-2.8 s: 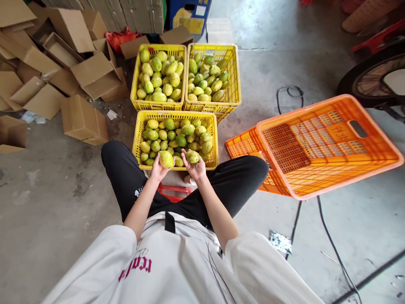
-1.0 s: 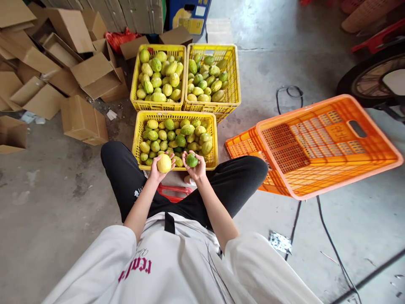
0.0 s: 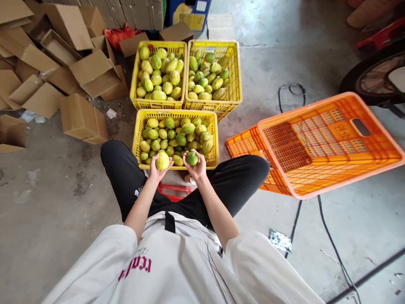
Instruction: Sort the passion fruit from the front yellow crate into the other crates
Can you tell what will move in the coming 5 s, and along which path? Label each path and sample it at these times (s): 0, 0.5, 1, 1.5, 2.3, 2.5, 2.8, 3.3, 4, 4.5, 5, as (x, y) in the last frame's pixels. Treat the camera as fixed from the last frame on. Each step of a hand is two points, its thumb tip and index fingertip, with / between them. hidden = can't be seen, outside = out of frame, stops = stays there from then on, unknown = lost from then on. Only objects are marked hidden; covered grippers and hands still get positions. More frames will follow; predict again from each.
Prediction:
round yellow passion fruit: (162, 160) (165, 159) (165, 162) (168, 161) (166, 164) (166, 161) (167, 159) (163, 162) (165, 165) (164, 100) hidden
left hand: (159, 154)/(164, 154) (158, 155)/(164, 150) (163, 157)/(166, 154) (160, 155)/(168, 150) (165, 155)/(169, 156) (159, 153)/(167, 153) (160, 154)/(165, 151) (158, 155)/(165, 154) (162, 157)/(167, 158) (150, 98)/(157, 99) (171, 153)/(171, 155)
right hand: (196, 152)/(194, 151) (197, 152)/(194, 150) (191, 154)/(192, 153) (194, 155)/(191, 149) (197, 155)/(192, 155) (195, 153)/(189, 153) (192, 153)/(187, 148) (190, 159)/(188, 157) (175, 161)/(173, 164) (177, 164)/(178, 167) (178, 164)/(179, 164)

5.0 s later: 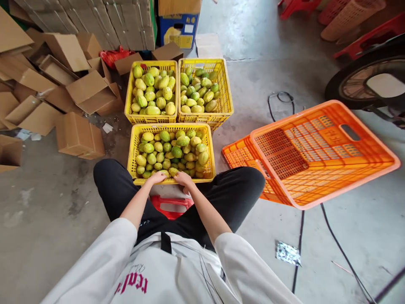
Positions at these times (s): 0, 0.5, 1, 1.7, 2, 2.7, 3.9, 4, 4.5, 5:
large yellow-green passion fruit: hidden hidden hidden (162, 175) (149, 178) (160, 177) stops
small yellow passion fruit: hidden hidden hidden hidden hidden (177, 160) (187, 181) (186, 183) (182, 175) (190, 177)
left hand: (166, 167)/(167, 168) (167, 176)/(163, 171) (166, 179)/(163, 172) (169, 179)/(162, 170) (160, 177)/(153, 171) (159, 171)/(163, 172) (153, 169)/(162, 168) (152, 168)/(160, 169) (149, 169)/(159, 168) (151, 167)/(157, 167)
right hand: (175, 177)/(175, 176) (174, 179)/(176, 170) (173, 177)/(173, 170) (176, 167)/(176, 167) (160, 171)/(159, 166) (174, 165)/(179, 153) (184, 174)/(184, 171) (182, 176)/(183, 173) (187, 168)/(183, 167) (191, 169)/(190, 168)

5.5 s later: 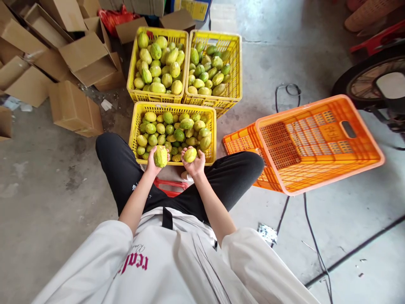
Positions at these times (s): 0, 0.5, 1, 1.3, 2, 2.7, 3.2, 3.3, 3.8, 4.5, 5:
left hand: (154, 145)/(163, 147) (154, 145)/(161, 146) (153, 147)/(162, 146) (159, 146)/(164, 147) (159, 149)/(166, 149) (158, 146)/(167, 149) (162, 148)/(166, 148) (162, 148)/(166, 149) (154, 149)/(164, 148) (161, 149)/(169, 148) (159, 146)/(166, 146)
right hand: (197, 148)/(192, 148) (194, 150)/(191, 149) (196, 151)/(191, 149) (195, 148)/(192, 149) (192, 150)/(190, 147) (191, 149)/(190, 149) (186, 150)/(186, 149) (185, 150)/(186, 150) (189, 149)/(186, 147) (188, 145)/(183, 151) (188, 149)/(189, 149)

